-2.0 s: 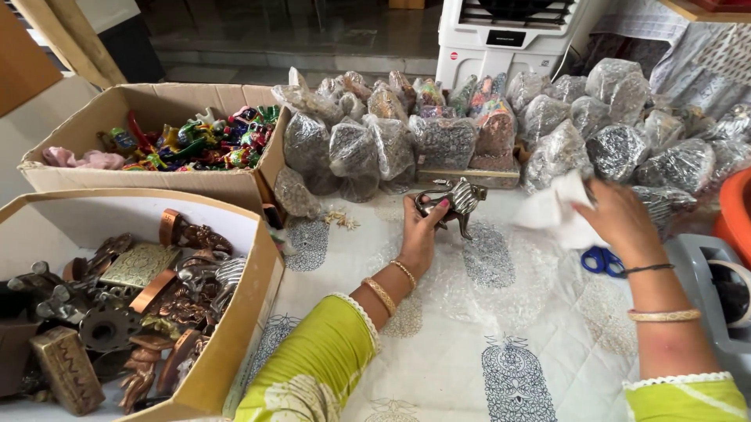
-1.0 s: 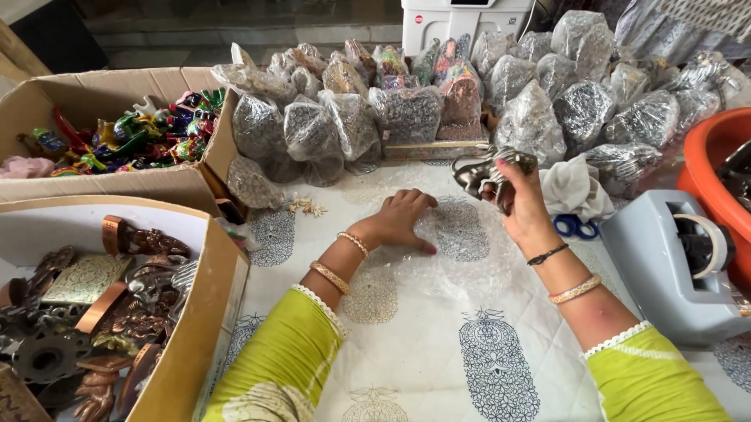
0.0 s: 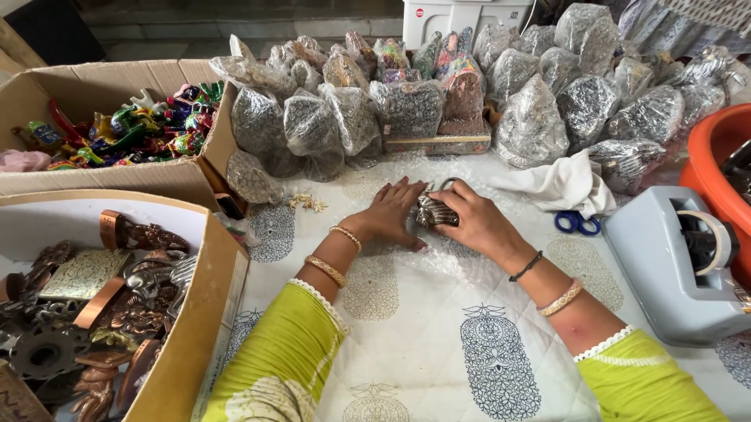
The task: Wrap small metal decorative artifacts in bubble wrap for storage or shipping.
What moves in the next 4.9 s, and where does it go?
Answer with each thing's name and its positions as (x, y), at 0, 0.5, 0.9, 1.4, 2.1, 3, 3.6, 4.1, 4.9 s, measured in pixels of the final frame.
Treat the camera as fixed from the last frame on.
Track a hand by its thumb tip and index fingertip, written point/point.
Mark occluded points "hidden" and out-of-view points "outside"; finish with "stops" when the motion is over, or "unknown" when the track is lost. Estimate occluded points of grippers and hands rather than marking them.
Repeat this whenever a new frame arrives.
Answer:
clear bubble wrap sheet: (446, 240) (445, 239) (445, 238) (445, 238) (444, 235) (443, 204) (448, 208) stops
left hand: (423, 255)/(423, 181) (424, 249)/(429, 159) (406, 242)/(414, 179) (409, 265)/(425, 244) (388, 258)/(398, 241) (419, 203)/(417, 182) (432, 190)/(420, 188) (440, 196)/(432, 192) (444, 198)/(434, 193)
right hand: (437, 231)/(432, 196) (424, 232)/(429, 197) (442, 202)/(441, 186) (448, 217)/(444, 191) (447, 214)/(446, 191) (447, 203)/(454, 173) (454, 212)/(456, 180) (454, 208)/(453, 179) (462, 190)/(462, 180)

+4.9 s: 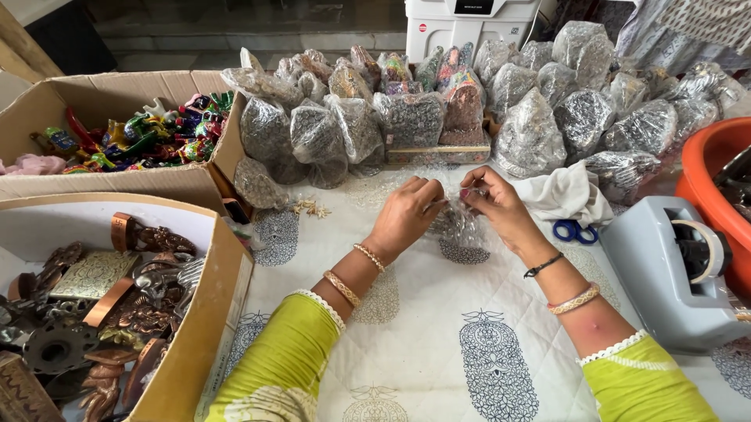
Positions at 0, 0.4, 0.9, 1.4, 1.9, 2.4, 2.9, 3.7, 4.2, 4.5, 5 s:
small metal lion figurine: (451, 222) (451, 222) (451, 222) (451, 222) (437, 216) (466, 196) (445, 219) (446, 223) (450, 222) (455, 227) (455, 227)
clear bubble wrap sheet: (454, 215) (455, 216) (447, 217) (435, 242) (442, 247) (447, 248) (440, 251) (433, 246) (446, 242) (455, 244) (456, 250)
left hand: (445, 204)/(435, 199) (442, 204)/(450, 190) (427, 185)/(430, 185) (406, 189)/(406, 190) (416, 254)/(414, 181) (419, 254)/(423, 180) (414, 255)/(422, 175) (388, 188)/(375, 189) (436, 195)/(437, 193) (430, 189)/(435, 185) (448, 214)/(453, 212)
right hand: (463, 197)/(463, 187) (465, 194)/(458, 190) (463, 210)/(458, 188) (466, 240)/(453, 238) (440, 244)/(437, 194) (456, 220)/(466, 176) (439, 239)/(443, 193) (440, 253)/(437, 199) (452, 245)/(448, 211) (435, 318)/(412, 291) (441, 345)/(403, 311)

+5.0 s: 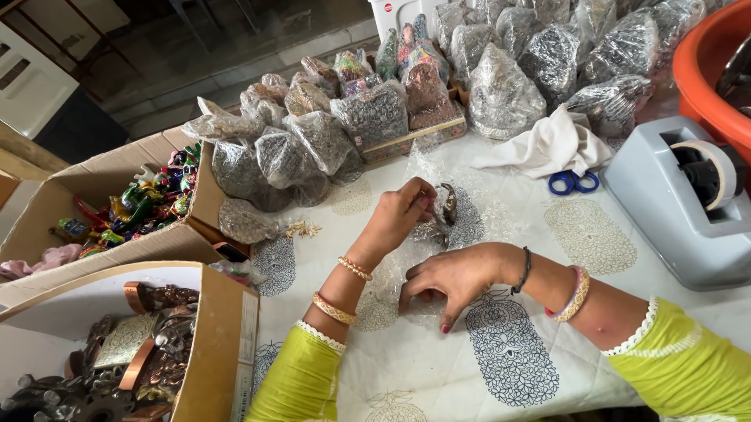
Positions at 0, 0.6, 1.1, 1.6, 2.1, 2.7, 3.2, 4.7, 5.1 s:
clear bubble wrap sheet: (446, 232) (456, 239) (455, 238) (434, 241) (428, 236) (427, 235) (423, 235) (437, 212) (437, 211)
left hand: (427, 199)/(433, 196) (441, 221)/(451, 208) (443, 222)/(450, 209) (440, 225)/(451, 213) (427, 226)/(435, 185) (424, 218)/(434, 205) (418, 217)/(427, 209) (425, 210)/(418, 190) (426, 211)/(415, 199)
right hand: (447, 334)/(405, 309) (475, 192)/(490, 175) (475, 197)/(479, 192) (459, 206)/(441, 189) (436, 212)/(435, 183) (433, 212)/(435, 195) (441, 223)/(438, 194) (434, 213)/(437, 196) (436, 218)/(435, 199)

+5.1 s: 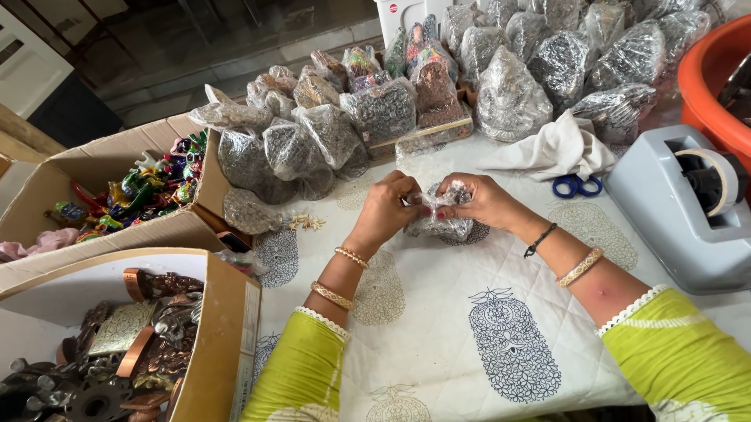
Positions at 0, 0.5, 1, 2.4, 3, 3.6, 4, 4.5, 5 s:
left hand: (428, 210)/(419, 198) (427, 213)/(417, 199) (439, 229)/(420, 206) (443, 216)/(438, 205) (451, 219)/(432, 189) (409, 184)/(395, 177) (433, 185)/(431, 164) (420, 183)/(405, 152) (436, 187)/(433, 184)
right hand: (439, 218)/(438, 198) (433, 223)/(434, 206) (430, 210)/(433, 200) (449, 194)/(446, 184) (442, 201)/(445, 180) (436, 208)/(451, 167) (432, 214)/(454, 167) (432, 214)/(446, 175) (433, 215)/(446, 182)

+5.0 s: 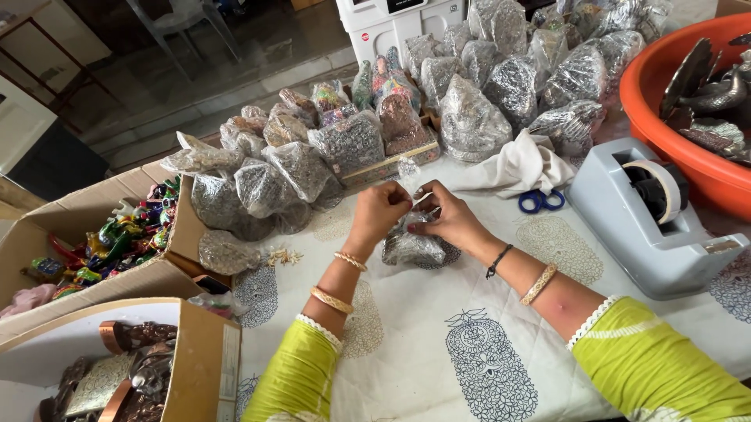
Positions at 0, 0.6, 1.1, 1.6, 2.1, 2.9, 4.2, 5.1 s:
small metal lion figurine: (415, 243) (431, 241) (441, 239) (443, 239) (440, 243) (442, 242) (433, 244) (434, 244)
clear bubble wrap sheet: (415, 233) (431, 231) (440, 232) (442, 234) (440, 239) (442, 239) (434, 240) (434, 239)
left hand: (409, 202)/(407, 199) (422, 215)/(422, 210) (431, 222)/(434, 218) (434, 222)/(416, 189) (429, 227)/(430, 211) (425, 228)/(426, 211) (423, 251)/(432, 227) (423, 250)/(435, 227)
right hand: (409, 229)/(418, 196) (425, 225)/(425, 185) (430, 208)/(422, 179) (430, 208)/(429, 200) (445, 215)/(436, 195) (439, 226)/(423, 206) (440, 214)/(442, 204) (440, 216)/(435, 206)

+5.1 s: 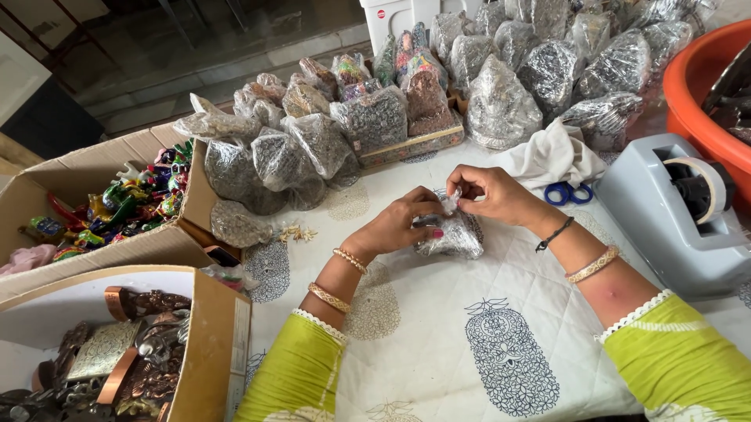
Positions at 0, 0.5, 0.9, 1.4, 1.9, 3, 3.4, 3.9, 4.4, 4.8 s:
left hand: (438, 238)/(452, 215) (439, 235)/(448, 210) (442, 235)/(434, 200) (440, 234)/(449, 195) (436, 235)/(453, 213) (436, 254)/(451, 215) (438, 244)/(447, 220) (442, 243)/(449, 220) (439, 245)/(447, 222) (436, 248)/(441, 222)
right hand: (457, 205)/(453, 194) (455, 214)/(450, 199) (451, 213)/(446, 194) (451, 217)/(434, 200) (473, 191)/(470, 181) (473, 234)/(469, 233) (479, 229)/(466, 226) (484, 208)/(466, 207) (485, 215)/(471, 210) (748, 209)/(747, 201)

